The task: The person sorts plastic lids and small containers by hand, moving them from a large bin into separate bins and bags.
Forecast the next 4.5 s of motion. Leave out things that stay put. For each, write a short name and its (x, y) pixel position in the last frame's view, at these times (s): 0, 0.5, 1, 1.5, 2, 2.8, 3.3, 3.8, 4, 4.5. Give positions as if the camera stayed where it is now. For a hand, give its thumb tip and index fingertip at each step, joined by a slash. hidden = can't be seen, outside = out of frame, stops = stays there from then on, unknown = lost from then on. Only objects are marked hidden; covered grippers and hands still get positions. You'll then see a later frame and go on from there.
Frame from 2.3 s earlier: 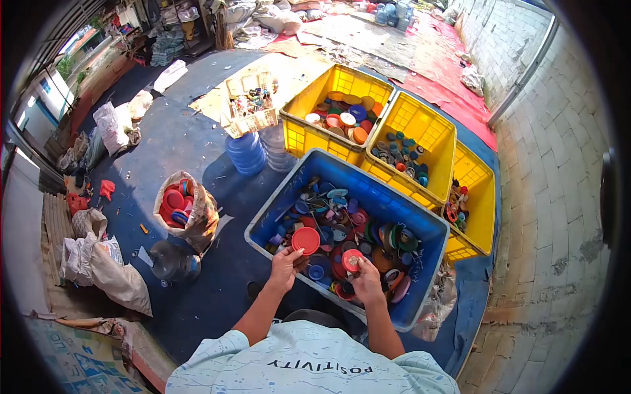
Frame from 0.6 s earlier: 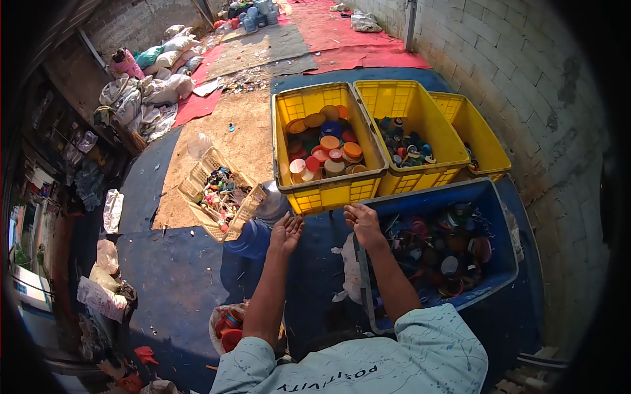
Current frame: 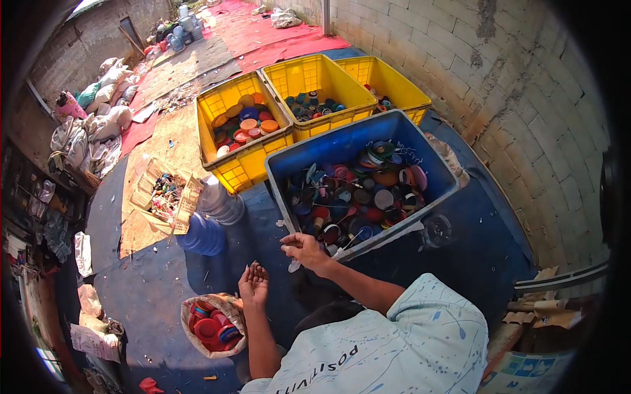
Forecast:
left hand: (246, 267)/(252, 264) (295, 295)/(302, 291) (336, 231)/(341, 224) (363, 193)/(364, 192) (346, 200)/(347, 199) (335, 208)/(336, 208) (328, 206)/(329, 207) (336, 180)/(333, 181) (337, 175)/(334, 178) (336, 181)/(333, 183)
right hand: (285, 248)/(283, 243) (360, 278)/(356, 272) (406, 187)/(402, 184) (410, 159)/(410, 159) (394, 170)/(390, 166) (346, 182)/(343, 179) (352, 193)/(347, 188) (384, 179)/(385, 179) (391, 184)/(393, 180) (377, 185)/(377, 184)

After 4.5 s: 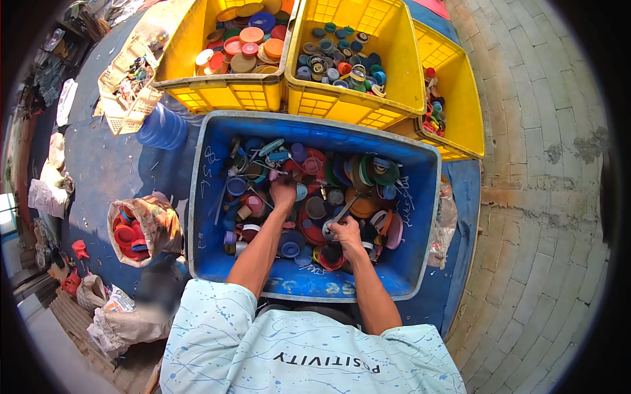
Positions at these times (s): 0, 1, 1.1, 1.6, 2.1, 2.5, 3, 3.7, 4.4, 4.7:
round gold cap: hidden (250, 218) (251, 218) (271, 207) (390, 209) (412, 210) (452, 179) hidden hidden hidden
purple plastic cap: hidden hidden hidden (325, 182) (394, 251) (431, 251) (456, 193) hidden hidden hidden
long dark metal tool: (344, 210) (293, 146) (291, 149) (374, 188) (419, 232) (458, 231) (493, 199) hidden hidden hidden
left hand: (294, 179)/(292, 175) (245, 220)/(247, 221) (246, 219)/(247, 220) (263, 209)/(264, 206) (382, 212)/(382, 207) (406, 214)/(409, 210) (449, 183)/(453, 179) (430, 146)/(428, 142) (322, 241)/(328, 243) (313, 240)/(318, 242)
right hand: (330, 226)/(334, 221) (295, 153)/(303, 142) (292, 153)/(301, 140) (342, 176)/(335, 179) (431, 228)/(423, 224) (461, 224)/(454, 221) (492, 189)/(487, 188) (476, 185)/(471, 181) (413, 222)/(415, 215) (393, 200)/(395, 190)

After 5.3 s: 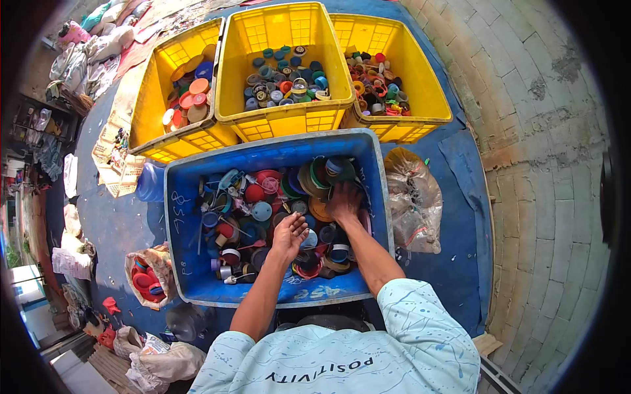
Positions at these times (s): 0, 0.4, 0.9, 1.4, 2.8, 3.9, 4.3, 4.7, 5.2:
deep green lid: hidden hidden hidden hidden (259, 223) (255, 212) (252, 208) (251, 224) (245, 245)
teal green lid: hidden hidden hidden (344, 178) (323, 190) (318, 195) (318, 194) (323, 192) (305, 195)
flat green lid: hidden hidden hidden (326, 203) (295, 220) (264, 214) (263, 214) (276, 215) (287, 216)
dull red lid: hidden hidden hidden (341, 195) (235, 248) hidden hidden hidden hidden
left hand: (294, 214)/(298, 215) (297, 215)/(300, 216) (318, 177)/(309, 179) (293, 192)/(291, 193) (245, 263)/(252, 253) (241, 259)/(232, 252) (231, 258)/(222, 252) (242, 261)/(244, 257) (234, 296)/(232, 288)
right hand: (331, 202)/(340, 181) (334, 193)/(338, 179) (338, 190)/(343, 179) (338, 201)/(352, 185) (292, 234)/(305, 231) (286, 244)/(277, 234) (293, 238)/(303, 211) (319, 229)/(338, 204) (303, 243)/(304, 231)

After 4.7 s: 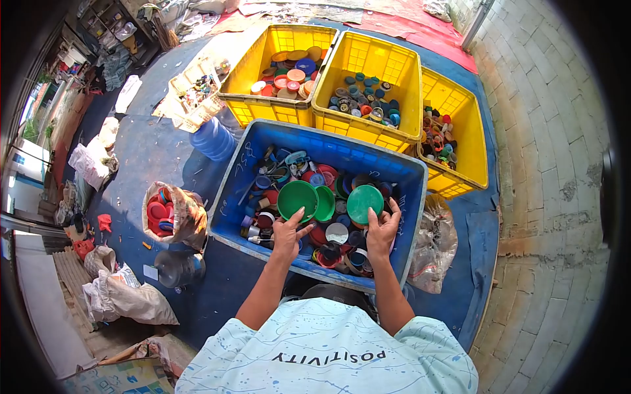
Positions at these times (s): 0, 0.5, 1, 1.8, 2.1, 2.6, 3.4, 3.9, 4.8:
deep green lid: (298, 201) (285, 215) (231, 234) (187, 224) (186, 162) (253, 108) (296, 55) stops
teal green lid: (365, 204) (350, 200) (285, 206) (212, 206) (228, 150) (279, 125) (325, 65) (325, 65) hidden
flat green lid: (322, 203) (334, 209) stops
left hand: (302, 209)/(303, 208) (281, 232)/(278, 229) (175, 261)/(188, 258) (151, 225)/(153, 222) (158, 151)/(160, 150) (224, 80)/(226, 81) (259, 54)/(260, 57) (255, 87)/(253, 90) (290, 209)/(288, 211)
right hand: (372, 210)/(389, 200) (356, 215)/(358, 208) (238, 239)/(240, 235) (166, 207)/(173, 203) (188, 136)/(197, 136) (238, 88)/(246, 91) (260, 65)/(269, 71) (227, 112)/(235, 116) (243, 285)/(250, 288)

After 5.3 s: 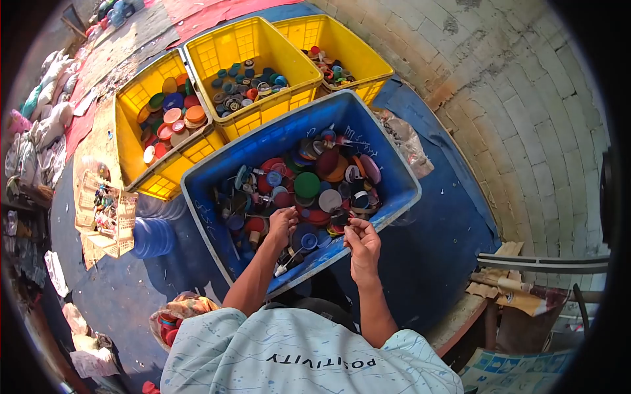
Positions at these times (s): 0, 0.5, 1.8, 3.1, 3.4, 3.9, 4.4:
flat green lid: (307, 184) (307, 184) (307, 184) (274, 241) (273, 249) (238, 287) (182, 345)
rimmed green lid: hidden hidden hidden (292, 187) (292, 188) (253, 219) (200, 299)
left hand: (294, 206)/(293, 208) (301, 192)/(296, 200) (314, 182)/(311, 185) (277, 253)/(274, 250) (281, 268)/(278, 264) (239, 325)/(236, 320) (180, 371)/(177, 366)
right hand: (348, 229)/(351, 221) (384, 185)/(382, 181) (359, 173)/(357, 170) (302, 182)/(301, 184) (313, 200)/(312, 197) (261, 258)/(260, 255) (190, 340)/(193, 338)

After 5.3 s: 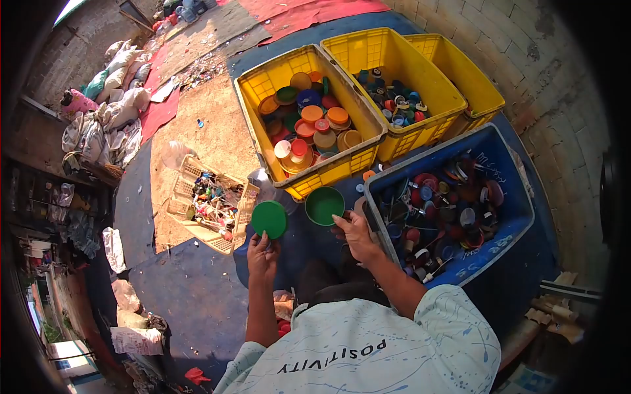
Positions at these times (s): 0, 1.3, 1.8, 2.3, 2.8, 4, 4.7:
flat green lid: (268, 220) (276, 127) stops
rimmed green lid: (324, 206) (307, 120) stops
left hand: (263, 234)/(262, 231) (313, 140)/(317, 140) (432, 255)/(433, 256) (471, 262)/(470, 264) (461, 247)/(461, 247) (470, 241)/(467, 240) (451, 230)/(449, 229)
right hand: (335, 216)/(335, 215) (337, 196)/(341, 197) (420, 328)/(422, 324) (468, 327)/(469, 323) (512, 271)/(511, 265) (464, 194)/(460, 189) (456, 206)/(454, 195)

